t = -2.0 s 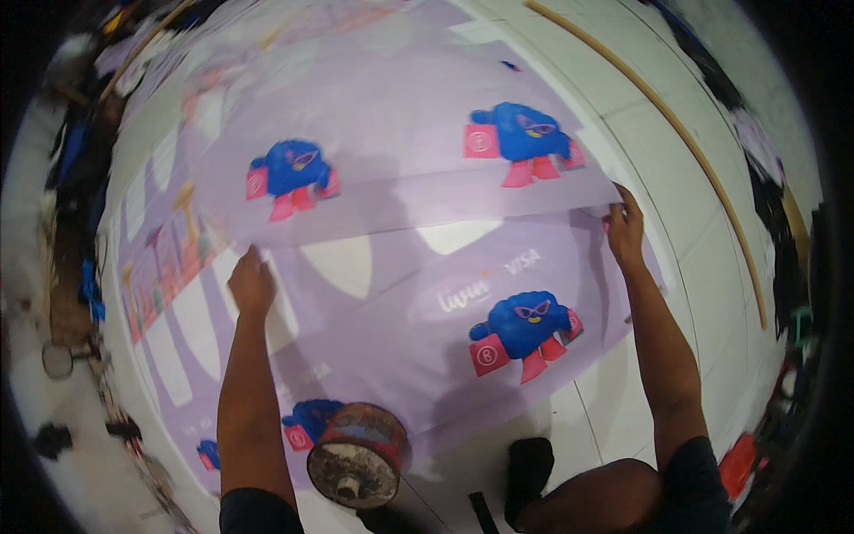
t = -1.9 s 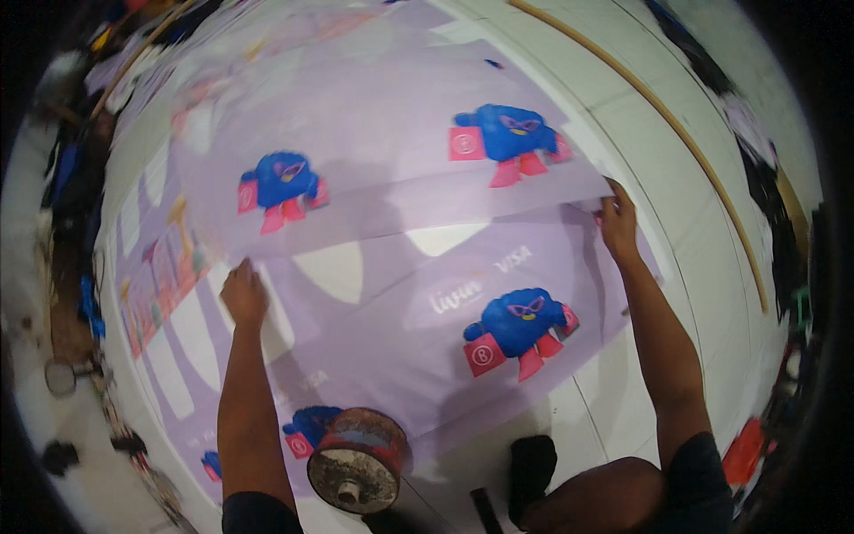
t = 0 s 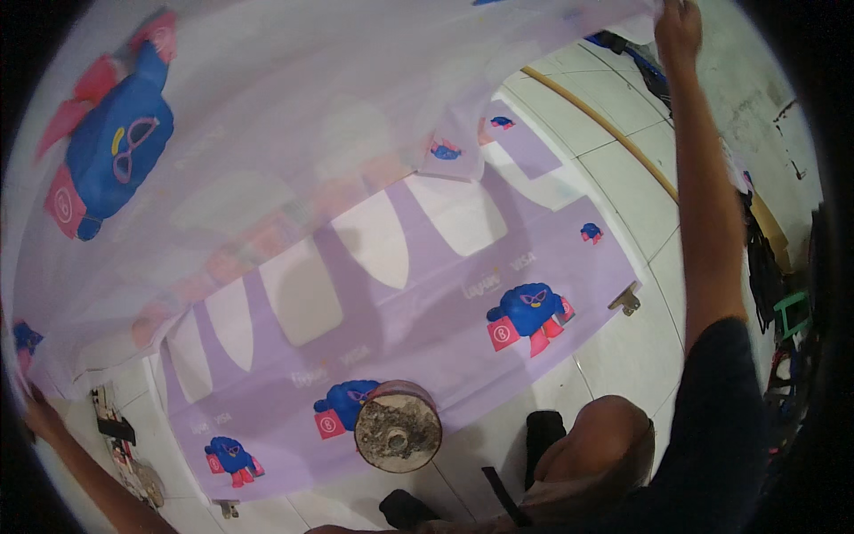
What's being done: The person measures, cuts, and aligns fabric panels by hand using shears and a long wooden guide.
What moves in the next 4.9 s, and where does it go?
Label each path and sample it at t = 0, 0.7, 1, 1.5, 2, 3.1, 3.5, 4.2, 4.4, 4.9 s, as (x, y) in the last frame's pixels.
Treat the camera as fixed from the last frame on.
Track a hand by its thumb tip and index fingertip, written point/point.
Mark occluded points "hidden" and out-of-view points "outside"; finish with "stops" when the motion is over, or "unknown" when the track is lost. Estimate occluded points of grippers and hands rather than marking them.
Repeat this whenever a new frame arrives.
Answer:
purple printed fabric sheet: (280, 147) (350, 222) (385, 253) (358, 259) (342, 216) (389, 259) (372, 298) (347, 309) (365, 299) (390, 270)
cement-filled red can weight: (398, 426) (398, 426) (398, 426) (398, 426) (398, 426) (398, 426) (398, 426) (406, 427) (479, 454) (530, 455)
left hand: (36, 374)/(32, 364) (208, 433)/(206, 426) (235, 439)/(240, 434) (220, 434)/(224, 427) (103, 409)/(90, 394) (230, 463)/(229, 462) (245, 463)/(233, 465) (273, 436)/(296, 434) (287, 442)/(292, 435) (284, 436)/(298, 437)
right hand: (663, 9)/(671, 4) (601, 266)/(601, 258) (605, 288)/(606, 278) (596, 287)/(591, 270) (619, 60)/(622, 44) (617, 268)/(613, 260) (613, 260)/(608, 243) (426, 445)/(422, 425) (490, 471)/(493, 452) (549, 471)/(542, 448)

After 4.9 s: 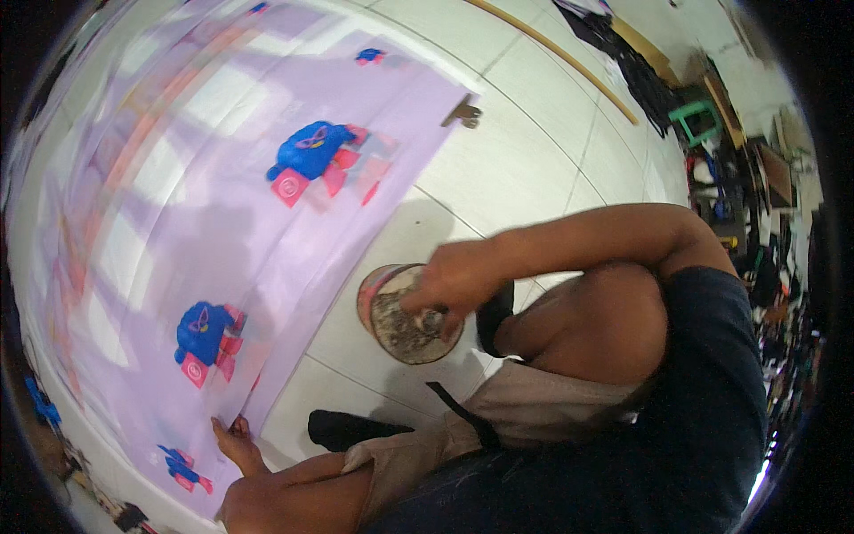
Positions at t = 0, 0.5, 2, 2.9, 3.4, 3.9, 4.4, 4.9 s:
purple printed fabric sheet: (213, 200) (235, 154) (281, 121) (286, 104) (331, 80) (346, 72) (341, 72) (334, 76)
left hand: (211, 416)/(224, 410) (220, 392)/(237, 386) (238, 390)/(245, 391) (222, 410)/(213, 398) (439, 132)/(425, 116) (428, 126)/(418, 119) stops
right hand: (444, 324)/(421, 300) (472, 85)/(482, 90) (464, 74)/(469, 68) (462, 67)/(466, 63) (466, 69)/(470, 65) (466, 56)/(473, 57) (465, 62)/(471, 62) (465, 65)/(471, 64)

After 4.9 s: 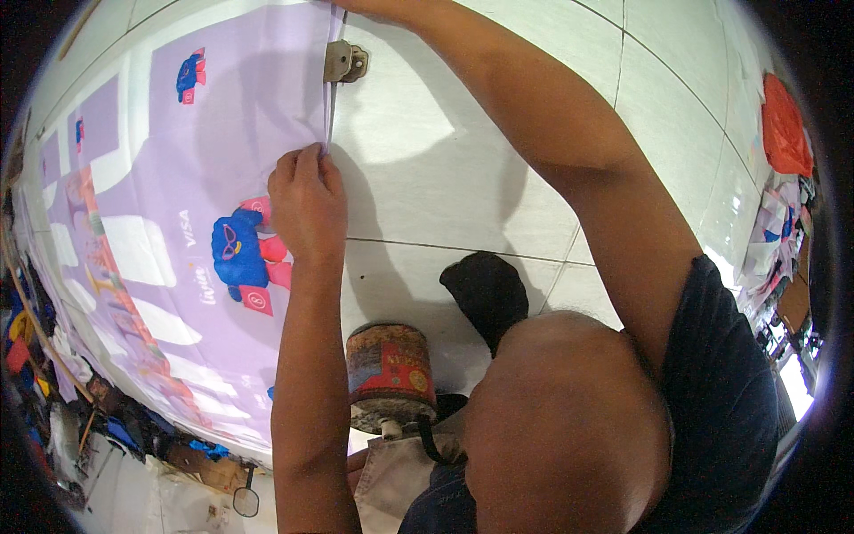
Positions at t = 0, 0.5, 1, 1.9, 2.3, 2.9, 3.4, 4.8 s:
purple printed fabric sheet: (180, 220) (177, 234) (168, 232) (169, 240) (171, 234) (197, 308) (197, 308) (271, 369)
metal bulldog clip: (346, 61) (346, 61) (341, 66) (341, 57) (325, 63) (322, 70) hidden hidden
left hand: (327, 156)/(313, 146) (322, 162)/(314, 153) (328, 158)/(321, 148) (329, 155)/(321, 145) (331, 158)/(320, 146) (242, 356)/(231, 341) (312, 404)/(292, 405) (313, 377)/(287, 380)
right hand: outside (315, 16)/(360, 19) (336, 42)/(364, 55) (367, 48)/(385, 59) (351, 57)/(366, 74) (361, 62)/(406, 38) (305, 204)/(271, 197) (312, 283)/(291, 295)

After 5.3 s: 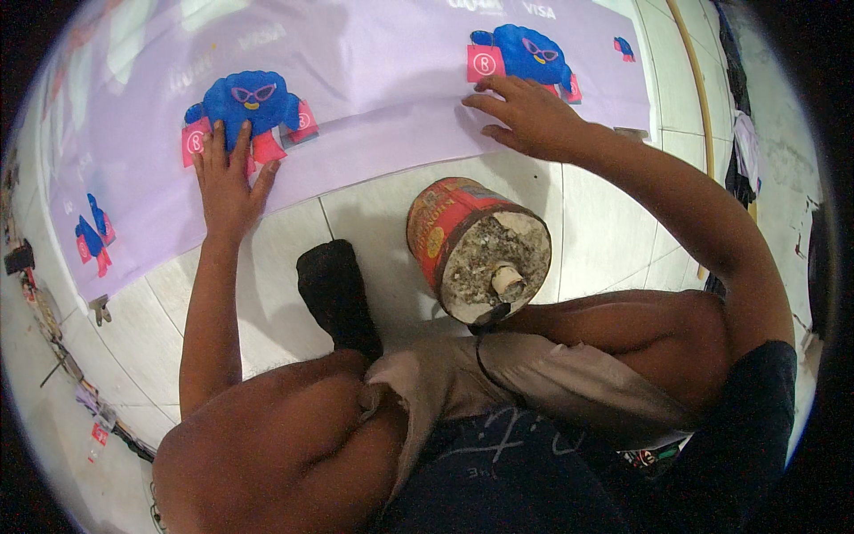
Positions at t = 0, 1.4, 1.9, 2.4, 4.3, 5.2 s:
purple printed fabric sheet: (334, 67) (221, 99) (221, 99) (221, 99) (143, 95) (103, 134)
cement-filled red can weight: (478, 251) (429, 97) (437, 98) stops
left hand: (273, 160)/(247, 120) (290, 162)/(249, 118) (185, 186)/(150, 175) (87, 243)/(72, 234) (87, 272)/(113, 253) (85, 284)/(78, 288)
right hand: (488, 133)/(471, 103) (446, 108)/(458, 68) (452, 46)/(474, 6) outside (163, 184)/(153, 163) (170, 207)/(154, 178)

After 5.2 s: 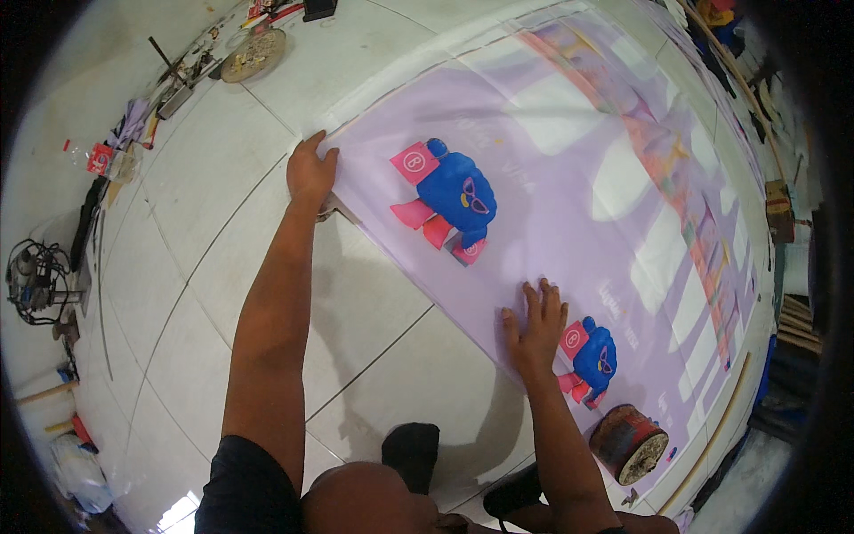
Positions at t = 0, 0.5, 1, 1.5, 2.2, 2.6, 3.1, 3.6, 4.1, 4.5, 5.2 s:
purple printed fabric sheet: (574, 220) (563, 219) (563, 219) (563, 219) (586, 314) (584, 321) (578, 317) (578, 317) (578, 327) (577, 329) (596, 320)
metal bulldog clip: (331, 208) (331, 208) (321, 203) (266, 238) (267, 251) stops
left hand: (335, 149)/(321, 132) (301, 142)/(283, 137) (314, 188)/(315, 197) (252, 231)/(244, 231) (443, 313)/(454, 300) (448, 308)/(450, 298) (445, 248)/(447, 202) (441, 248)/(440, 199) unknown
right hand: (509, 314)/(530, 287) (486, 318)/(504, 290) (551, 337)/(568, 323) (496, 361)/(507, 347) (497, 345)/(499, 344) (492, 348)/(495, 347) (539, 330)/(566, 311) (495, 345)/(519, 321) (494, 349)/(496, 345) (494, 345)/(496, 343) (486, 354)/(491, 347)

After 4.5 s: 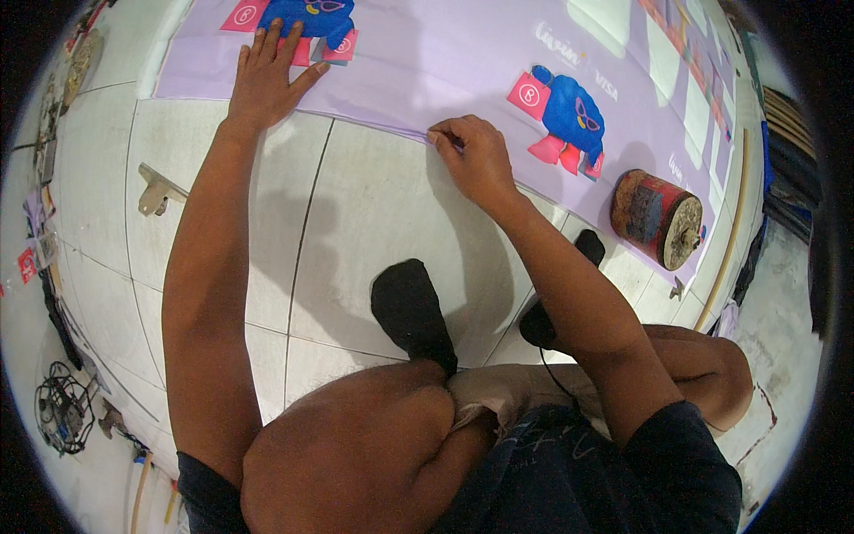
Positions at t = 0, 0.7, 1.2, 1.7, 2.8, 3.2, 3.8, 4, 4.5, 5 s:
purple printed fabric sheet: (520, 67) (533, 36) outside stops
metal bulldog clip: (159, 191) (159, 191) (159, 191) (159, 191) (159, 191) (160, 197) (308, 169) (318, 137) (205, 93) (189, 100)
right hand: (435, 137)/(438, 135) (432, 151)/(434, 141) (412, 108)/(413, 65) (417, 112)/(413, 69) (322, 79)/(298, 50) (317, 80)/(291, 49) (320, 79)/(296, 49) (331, 69)/(296, 46) (334, 68)/(295, 46) (315, 74)/(281, 55)

